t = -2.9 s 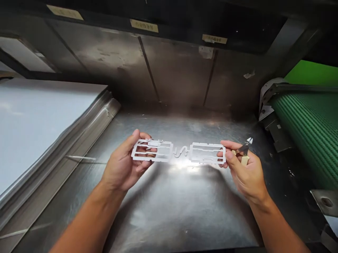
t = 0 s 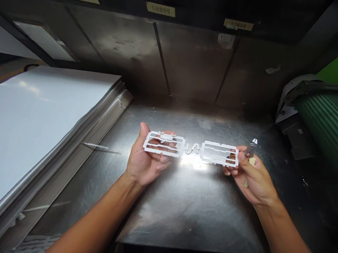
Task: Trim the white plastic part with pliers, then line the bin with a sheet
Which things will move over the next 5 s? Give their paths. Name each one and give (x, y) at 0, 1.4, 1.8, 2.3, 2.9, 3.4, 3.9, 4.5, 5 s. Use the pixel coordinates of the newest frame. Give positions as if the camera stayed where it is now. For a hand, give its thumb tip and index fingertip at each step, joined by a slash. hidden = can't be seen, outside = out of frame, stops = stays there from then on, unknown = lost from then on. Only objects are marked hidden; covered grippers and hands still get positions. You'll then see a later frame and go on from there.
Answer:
white plastic molded part: (191, 149) (204, 140) (204, 142) (206, 142) (205, 140) (195, 143) (193, 143) (192, 138) (209, 163)
cutting pliers with cream handles: (250, 153) (261, 151) (260, 149) (258, 149) (257, 149) (253, 151) (253, 153) (215, 170) (258, 155)
left hand: (143, 126)/(170, 135) (162, 126)/(168, 123) (161, 128)/(170, 129) (159, 124)/(172, 133) (159, 122)/(172, 131) (152, 128)/(165, 128) (147, 125)/(163, 127) (197, 154)/(192, 137) (196, 167)/(203, 160)
right hand: (238, 151)/(234, 154) (236, 147)/(242, 137) (239, 146)/(240, 136) (243, 143)/(238, 139) (243, 143)/(236, 139) (241, 153)/(239, 144) (236, 155)/(237, 144) (197, 178)/(205, 172) (246, 156)/(237, 139)

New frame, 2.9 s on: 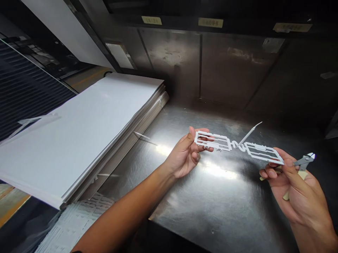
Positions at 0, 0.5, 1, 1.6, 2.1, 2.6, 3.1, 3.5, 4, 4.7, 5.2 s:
white plastic molded part: (238, 146) (226, 147) (225, 147) (224, 141) (242, 169) (242, 172) (241, 173) (241, 172) (246, 166) (247, 162) (249, 160)
cutting pliers with cream handles: (303, 165) (299, 167) (300, 169) (247, 178) (309, 173) (309, 172) (308, 170) (307, 171) (319, 170) (309, 164) (305, 165)
left hand: (195, 123)/(206, 133) (186, 128)/(200, 129) (183, 124)/(197, 127) (229, 158)/(223, 141) (228, 170)/(236, 166) (230, 174)/(236, 168) (230, 175)/(235, 169) (230, 173)/(235, 169) (223, 155)/(227, 156) (218, 152)/(231, 153) (214, 152)/(230, 152)
right hand: (285, 155)/(272, 150) (285, 166)/(277, 156) (277, 168)/(276, 156) (228, 182)/(233, 178) (293, 171)/(278, 150) (296, 173)/(280, 150) (295, 173)/(278, 151) (293, 171)/(279, 150) (302, 169)/(290, 149) (292, 159)/(287, 146) (285, 156)/(280, 151)

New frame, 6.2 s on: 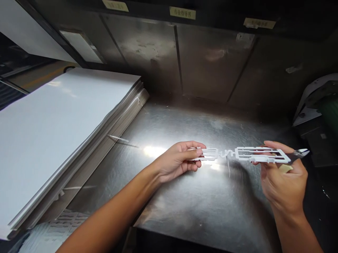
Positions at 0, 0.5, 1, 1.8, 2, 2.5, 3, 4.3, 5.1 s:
white plastic molded part: (232, 154) (225, 140) (234, 152) (233, 153) (232, 154) (221, 131) (222, 128) (211, 143) (211, 150)
single white plastic frame: hidden hidden hidden hidden hidden (202, 155) (181, 150) (191, 170) (194, 176)
cutting pliers with cream handles: (294, 157) (229, 161) (227, 162) (227, 162) (227, 163) (237, 162) (212, 139) (249, 159) (230, 159)
left hand: (206, 152)/(204, 149) (206, 146)/(200, 140) (213, 155)/(208, 150) (213, 157)/(209, 150) (213, 157)/(209, 150) (209, 152)/(203, 148) (190, 129)/(182, 145) (206, 145)/(199, 151) (205, 152)/(203, 157)
right hand: (259, 149)/(266, 142) (229, 164)/(221, 166) (226, 165)/(224, 177) (225, 165)/(233, 181) (225, 166)/(230, 178) (226, 158)/(226, 155) (211, 146)/(211, 133) (238, 157)/(238, 147) (231, 162)/(235, 140)

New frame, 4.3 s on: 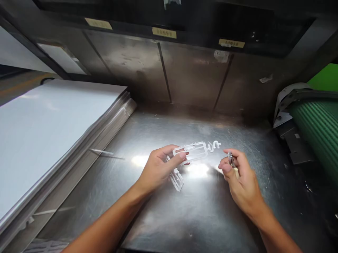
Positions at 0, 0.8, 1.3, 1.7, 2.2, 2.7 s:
white plastic molded part: (194, 151) (195, 158) (196, 159) (195, 160) (197, 161) (189, 155)
single white plastic frame: (176, 179) (180, 185) (180, 186) (181, 185) (181, 185) (168, 183)
cutting pliers with cream handles: (232, 162) (215, 165) (216, 165) (216, 164) (216, 165) (216, 162)
left hand: (190, 153)/(186, 159) (191, 159)/(189, 165) (192, 160)/(190, 166) (192, 160)/(191, 165) (191, 161)/(190, 165) (188, 154)/(185, 155)
right hand: (222, 162)/(223, 151) (216, 167)/(219, 145) (215, 166)/(222, 144) (215, 166)/(223, 144) (215, 166)/(219, 148) (217, 164)/(220, 147)

